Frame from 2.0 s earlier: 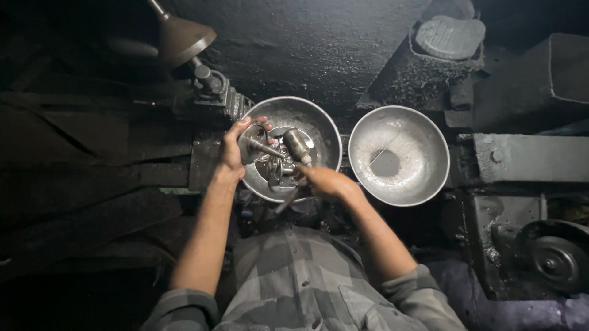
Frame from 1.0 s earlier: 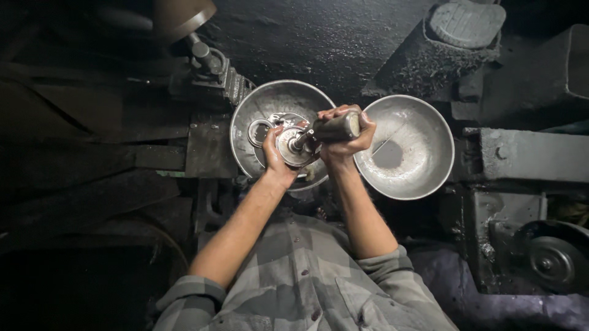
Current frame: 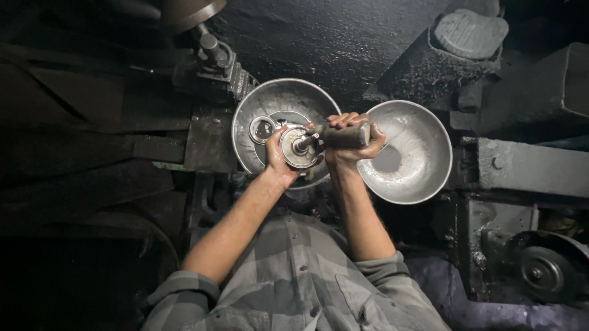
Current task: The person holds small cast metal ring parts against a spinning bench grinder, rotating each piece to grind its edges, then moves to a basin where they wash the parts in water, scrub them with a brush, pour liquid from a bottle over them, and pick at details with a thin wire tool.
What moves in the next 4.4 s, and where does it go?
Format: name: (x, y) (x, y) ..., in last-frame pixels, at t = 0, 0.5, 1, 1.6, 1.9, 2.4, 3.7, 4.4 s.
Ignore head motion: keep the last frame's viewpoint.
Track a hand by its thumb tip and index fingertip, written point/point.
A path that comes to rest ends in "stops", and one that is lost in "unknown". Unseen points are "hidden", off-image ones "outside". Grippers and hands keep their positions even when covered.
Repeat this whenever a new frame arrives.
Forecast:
round metal disc with shaft: (299, 146) (302, 152) (292, 155) (276, 129) (283, 134) (285, 130) (295, 131) (300, 147)
plastic squeeze bottle with nozzle: (344, 136) (335, 129) (325, 127) (350, 139) (310, 141) (309, 144) (338, 150) (336, 133)
left hand: (283, 127)/(310, 126) (295, 125)/(318, 136) (296, 122)/(314, 141) (262, 124)/(278, 99) (274, 127)/(288, 110) (275, 122)/(286, 108) (274, 116)/(304, 107) (290, 122)/(313, 127)
right hand: (378, 126)/(355, 123) (367, 111)/(344, 115) (343, 99)/(323, 115) (390, 126)/(362, 120) (330, 126)/(303, 128) (322, 126)/(299, 136) (356, 144)/(333, 141) (367, 120)/(348, 124)

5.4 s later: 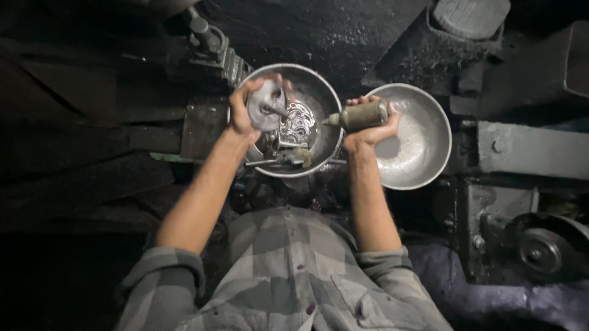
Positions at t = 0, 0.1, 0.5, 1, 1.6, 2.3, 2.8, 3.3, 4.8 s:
round metal disc with shaft: (267, 106) (267, 117) (283, 136) (286, 142) (286, 142) (280, 129) (281, 113) (294, 130) (264, 112)
plastic squeeze bottle with nozzle: (361, 116) (368, 113) (292, 121) (296, 111) (294, 114) (377, 75) (352, 89) (307, 98) (316, 117)
left hand: (262, 78)/(285, 75) (257, 88)/(283, 92) (280, 101)/(302, 105) (278, 107)/(302, 108) (277, 105)/(302, 105) (269, 107)/(294, 105) (276, 91)/(293, 90) (288, 97)/(306, 97) (267, 96)/(276, 86)
right hand: (394, 105)/(373, 100) (404, 103)/(383, 97) (310, 92)/(294, 96) (312, 79)/(292, 98) (307, 84)/(297, 94) (409, 61)/(384, 50) (385, 69)/(359, 66) (327, 70)/(307, 83) (332, 91)/(322, 95)

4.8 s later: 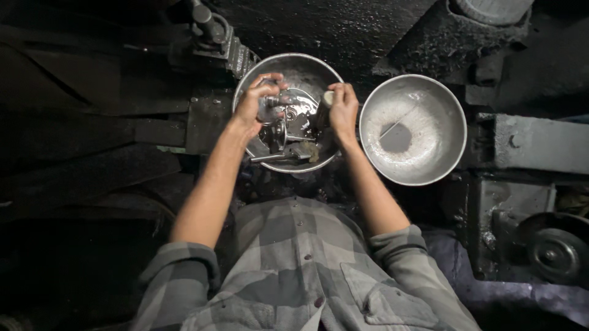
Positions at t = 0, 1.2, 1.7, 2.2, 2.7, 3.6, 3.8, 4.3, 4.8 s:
round metal disc with shaft: (271, 104) (292, 117) (285, 115) (289, 117) (287, 116) (286, 122) (287, 122) (284, 129) (291, 133)
plastic squeeze bottle with nozzle: (324, 109) hidden hidden hidden hidden (298, 99) stops
thin wire tool: (394, 125) (357, 134) (329, 147) (325, 168) (329, 169) (321, 151) (324, 167) (344, 88) (340, 107)
left hand: (274, 88)/(283, 77) (275, 90)/(300, 90) (266, 91)/(289, 88) (270, 94)/(291, 89) (266, 93)/(288, 89) (269, 104)/(286, 94) (270, 107)/(287, 100) (266, 108)/(288, 102) (273, 108)/(296, 105)
right hand: (341, 82)/(331, 85) (321, 135)/(326, 131) (302, 146)/(302, 141) (307, 152)/(300, 145) (305, 153)/(300, 146) (295, 131)/(297, 126) (291, 138)/(295, 134) (335, 91)/(338, 89) (319, 107)/(321, 104)

